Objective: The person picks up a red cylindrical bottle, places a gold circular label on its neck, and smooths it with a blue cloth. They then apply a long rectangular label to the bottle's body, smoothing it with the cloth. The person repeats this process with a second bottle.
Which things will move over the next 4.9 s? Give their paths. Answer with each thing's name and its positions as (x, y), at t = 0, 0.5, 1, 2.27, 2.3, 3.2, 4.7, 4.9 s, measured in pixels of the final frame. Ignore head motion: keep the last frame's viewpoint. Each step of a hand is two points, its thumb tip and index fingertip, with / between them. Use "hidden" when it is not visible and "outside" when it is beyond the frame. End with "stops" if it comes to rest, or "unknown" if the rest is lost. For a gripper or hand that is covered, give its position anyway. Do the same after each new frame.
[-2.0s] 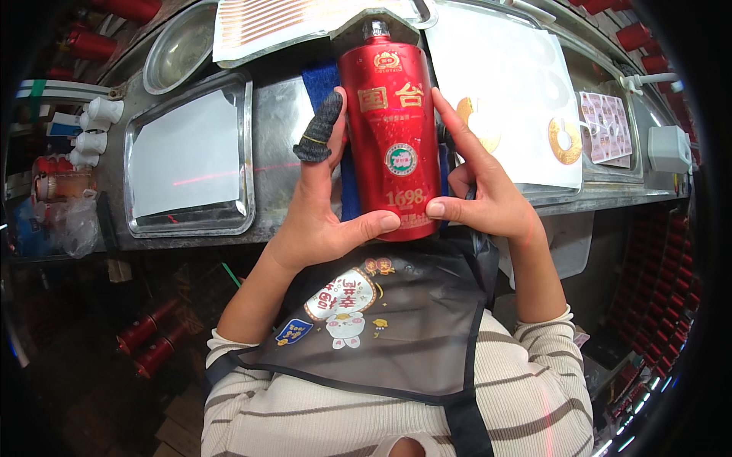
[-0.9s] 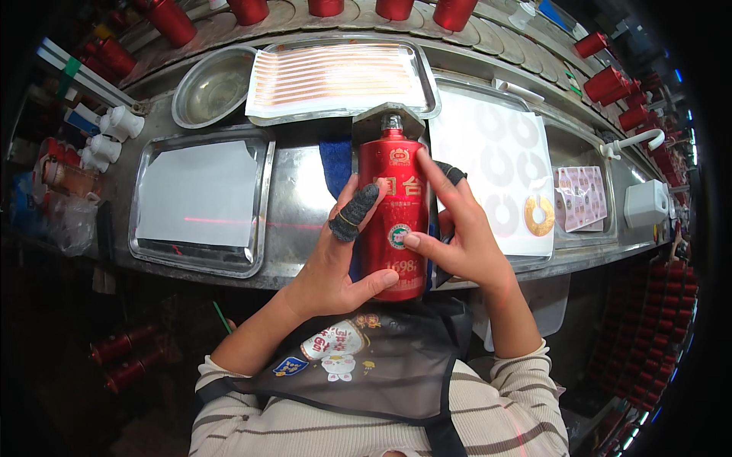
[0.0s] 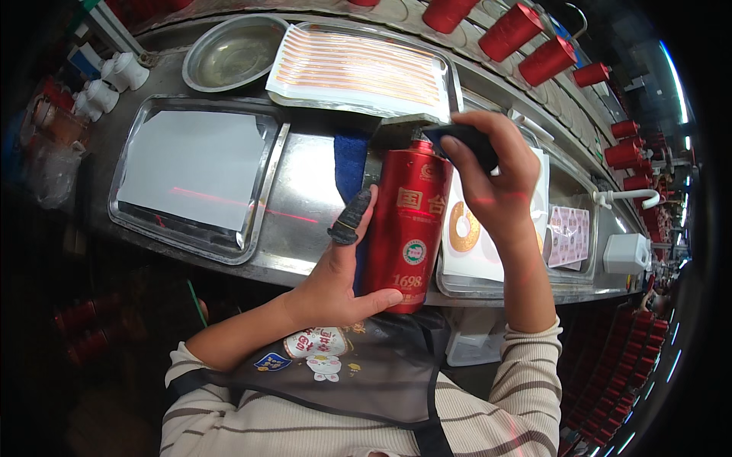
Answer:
dark blue squeegee pad: (463, 144) (478, 172) (449, 236) (421, 272) (424, 274) (440, 219) (427, 273) (383, 318)
left hand: (395, 297)/(369, 196) (394, 294)/(371, 193) (367, 276)/(352, 192) (314, 266)/(311, 228) (313, 265)/(308, 226) (383, 215)/(385, 180) (367, 275)/(363, 228) (352, 261)/(357, 219)
right hand: (448, 149)/(457, 131) (457, 174)/(470, 159) (412, 280)/(414, 270) (410, 272)/(428, 263) (412, 273)/(430, 263) (440, 202)/(453, 197) (420, 286)/(419, 275) (384, 327)/(375, 320)

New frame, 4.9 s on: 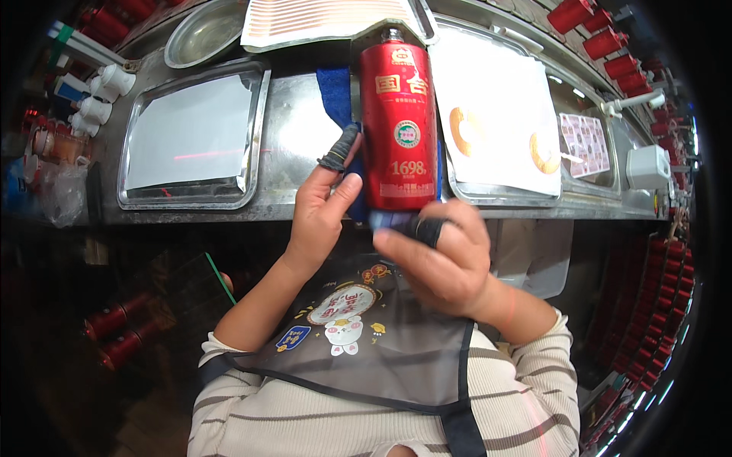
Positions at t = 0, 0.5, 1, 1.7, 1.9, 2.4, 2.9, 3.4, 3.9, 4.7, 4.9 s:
dark blue squeegee pad: (398, 224) (431, 210) (456, 137) (454, 111) (471, 122) (451, 166) (469, 147) (477, 157) (470, 147) (568, 104) (540, 195)
thin gold strip label: hidden hidden hidden hidden hidden hidden hidden hidden hidden (486, 11) (451, 118)
left hand: (356, 177)/(355, 137) (374, 191)/(360, 150) (399, 196)/(390, 157) (411, 98)/(383, 95) (420, 146)/(400, 130) (385, 208)/(359, 137) (375, 176)/(326, 85) (257, 4)/outside outside outside (410, 83)/(394, 60)
right hand: (404, 240)/(387, 223) (417, 207)/(430, 190) (452, 120)/(461, 121) (452, 94)/(460, 99) (468, 99)/(474, 102) (446, 147)/(457, 145) (472, 132)/(468, 122) (485, 138)/(483, 134) (476, 129)/(474, 126) (520, 38)/(515, 49) (496, 134)/(499, 145)

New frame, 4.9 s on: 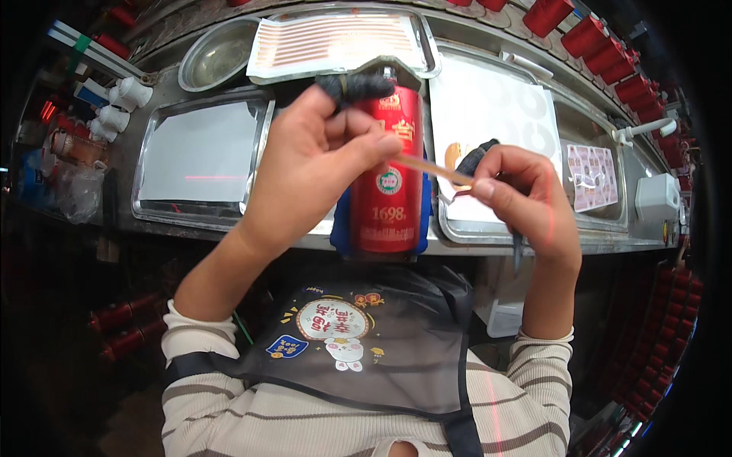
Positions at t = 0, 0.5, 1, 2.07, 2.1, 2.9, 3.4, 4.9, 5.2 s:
dark blue squeegee pad: (517, 246) (478, 268) (449, 283) (445, 284) (445, 284) (443, 284) (443, 283) hidden (448, 278)
thin gold strip label: (432, 169) (387, 242) (388, 237) (390, 237) (390, 237) (390, 237) (390, 237) (396, 238) (390, 239)
left hand: (392, 138)/(382, 109) (349, 237)/(337, 211) (352, 228)/(338, 211) (354, 231)/(343, 210) (354, 231)/(343, 210) (357, 230)/(345, 210) (358, 229)/(344, 214) (379, 237)/(351, 169) (385, 255)/(358, 176)
right hand: (478, 184)/(483, 192) (421, 244)/(432, 246) (423, 235)/(433, 240) (422, 233)/(432, 241) (422, 233)/(432, 240) (421, 232)/(430, 239) (421, 233)/(430, 239) (413, 229)/(431, 213) (427, 225)/(438, 212)

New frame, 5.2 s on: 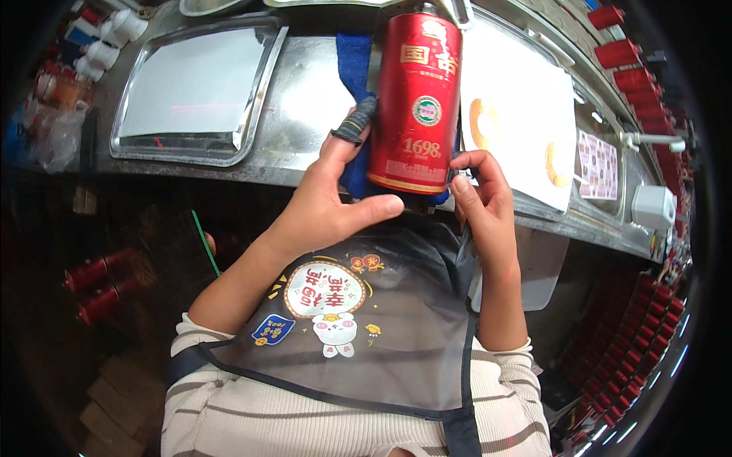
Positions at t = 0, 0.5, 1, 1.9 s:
left hand: (401, 203)/(374, 113) (422, 196)/(387, 117) (405, 190)/(389, 124) (387, 228)/(360, 214)

